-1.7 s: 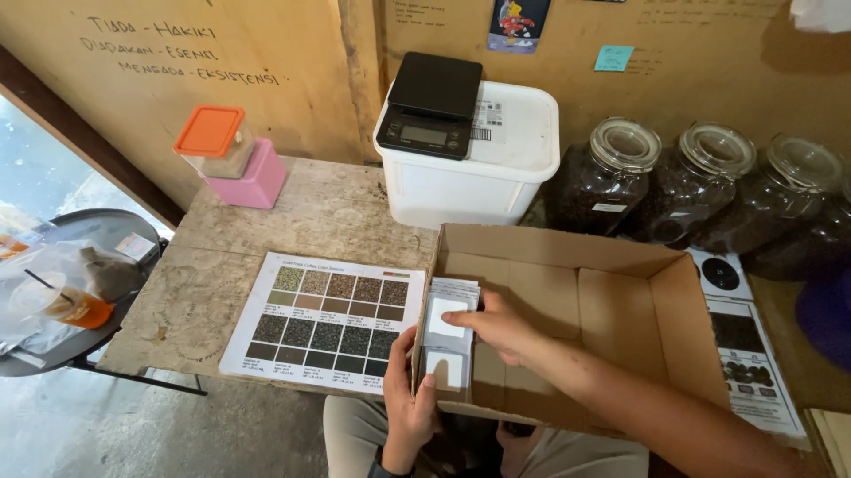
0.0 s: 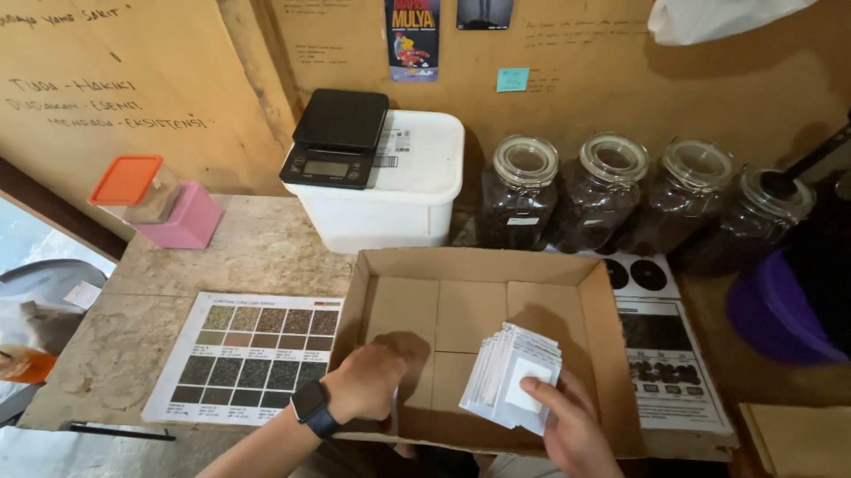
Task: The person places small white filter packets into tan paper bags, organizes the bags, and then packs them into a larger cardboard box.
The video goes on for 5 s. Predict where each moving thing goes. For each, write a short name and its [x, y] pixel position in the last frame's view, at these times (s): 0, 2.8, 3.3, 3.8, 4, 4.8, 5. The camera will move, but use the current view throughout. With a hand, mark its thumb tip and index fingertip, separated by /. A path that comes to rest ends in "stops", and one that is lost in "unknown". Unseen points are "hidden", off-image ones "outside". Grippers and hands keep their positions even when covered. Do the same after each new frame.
thick stack of white filter packets: [513, 378] hidden [437, 363] [402, 371] [394, 373] [392, 381] [394, 383]
thin stack of white filter packets: [395, 406] [186, 305] stops
left hand: [380, 403]/[401, 375] [338, 355]/[321, 333] [432, 412]/[398, 325] [382, 393]/[372, 329] [374, 385]/[373, 331] [394, 388]/[379, 334] [401, 392]/[384, 335]

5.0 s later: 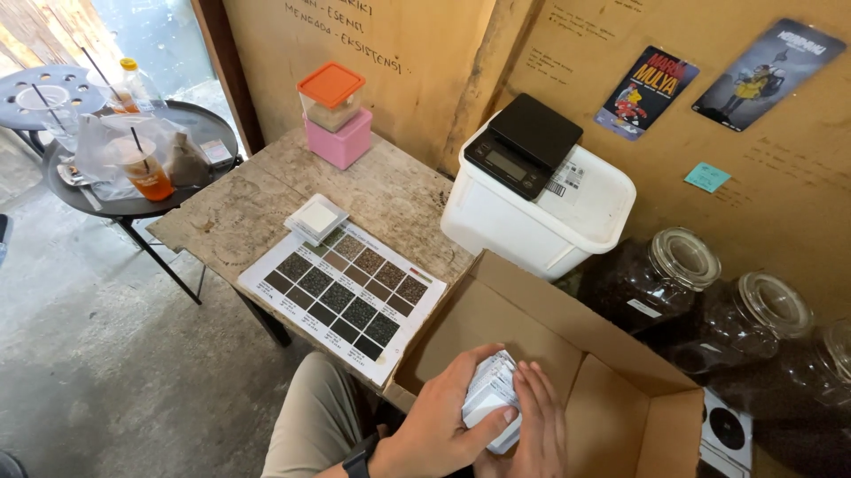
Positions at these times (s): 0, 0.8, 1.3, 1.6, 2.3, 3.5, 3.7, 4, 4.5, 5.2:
thick stack of white filter packets: [493, 397] [389, 257] [361, 241] [360, 235] [350, 233] [344, 243] stops
shallow open cardboard box: [552, 385] [552, 385] [552, 385] [552, 385] [552, 385] [552, 385] [565, 386] [560, 404] [646, 451] [633, 456]
left hand: [512, 413]/[501, 348] [404, 268]/[382, 227] [378, 251]/[355, 221] [377, 245]/[351, 217] [370, 244]/[334, 217] [433, 348]/[431, 305] [430, 361]/[429, 313] [438, 376]/[432, 324] [528, 435]/[521, 375] [372, 347]/[379, 351]
right hand: [495, 417]/[517, 373] [501, 452]/[539, 406] [505, 443]/[534, 404] [503, 444]/[533, 405] [501, 444]/[531, 407] outside outside outside outside outside

